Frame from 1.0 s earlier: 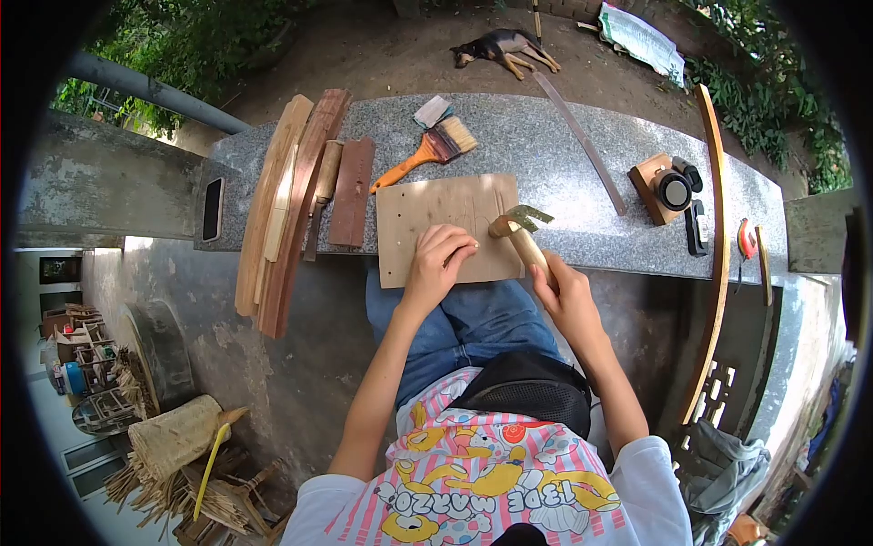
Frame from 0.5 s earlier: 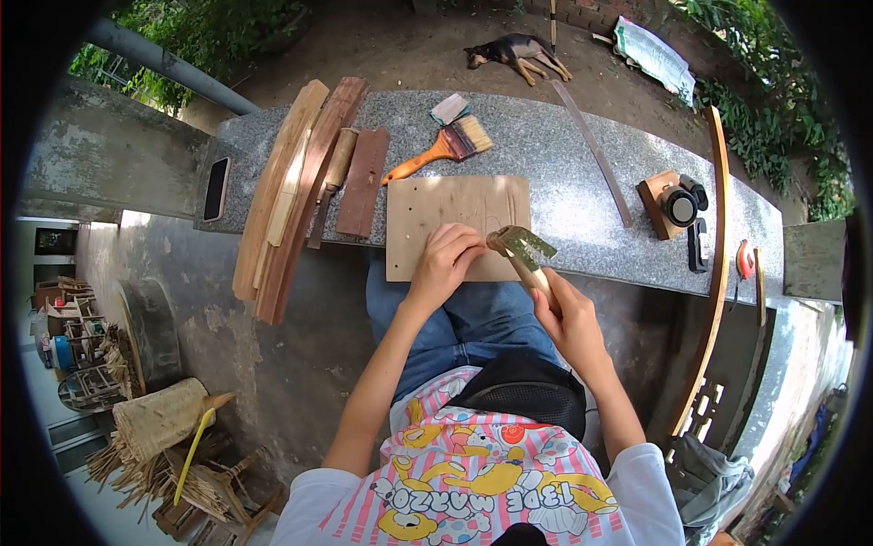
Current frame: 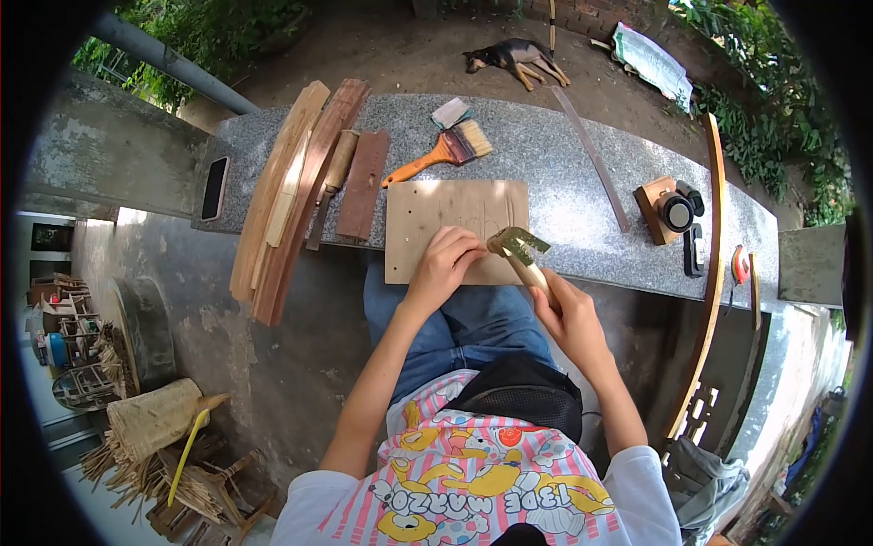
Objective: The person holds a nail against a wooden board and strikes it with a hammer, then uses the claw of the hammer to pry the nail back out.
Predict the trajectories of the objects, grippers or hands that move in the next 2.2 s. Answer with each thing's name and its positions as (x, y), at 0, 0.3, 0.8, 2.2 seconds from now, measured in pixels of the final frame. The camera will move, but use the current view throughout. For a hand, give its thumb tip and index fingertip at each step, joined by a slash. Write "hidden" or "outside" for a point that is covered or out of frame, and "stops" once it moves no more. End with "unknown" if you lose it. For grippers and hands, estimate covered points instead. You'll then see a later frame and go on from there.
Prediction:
claw hammer with wooden handle: (522, 259) (529, 254) (532, 245) (535, 245)
right hand: (531, 296)/(537, 276) (536, 290)/(542, 275) (539, 278)/(548, 269) (541, 276)/(548, 268)

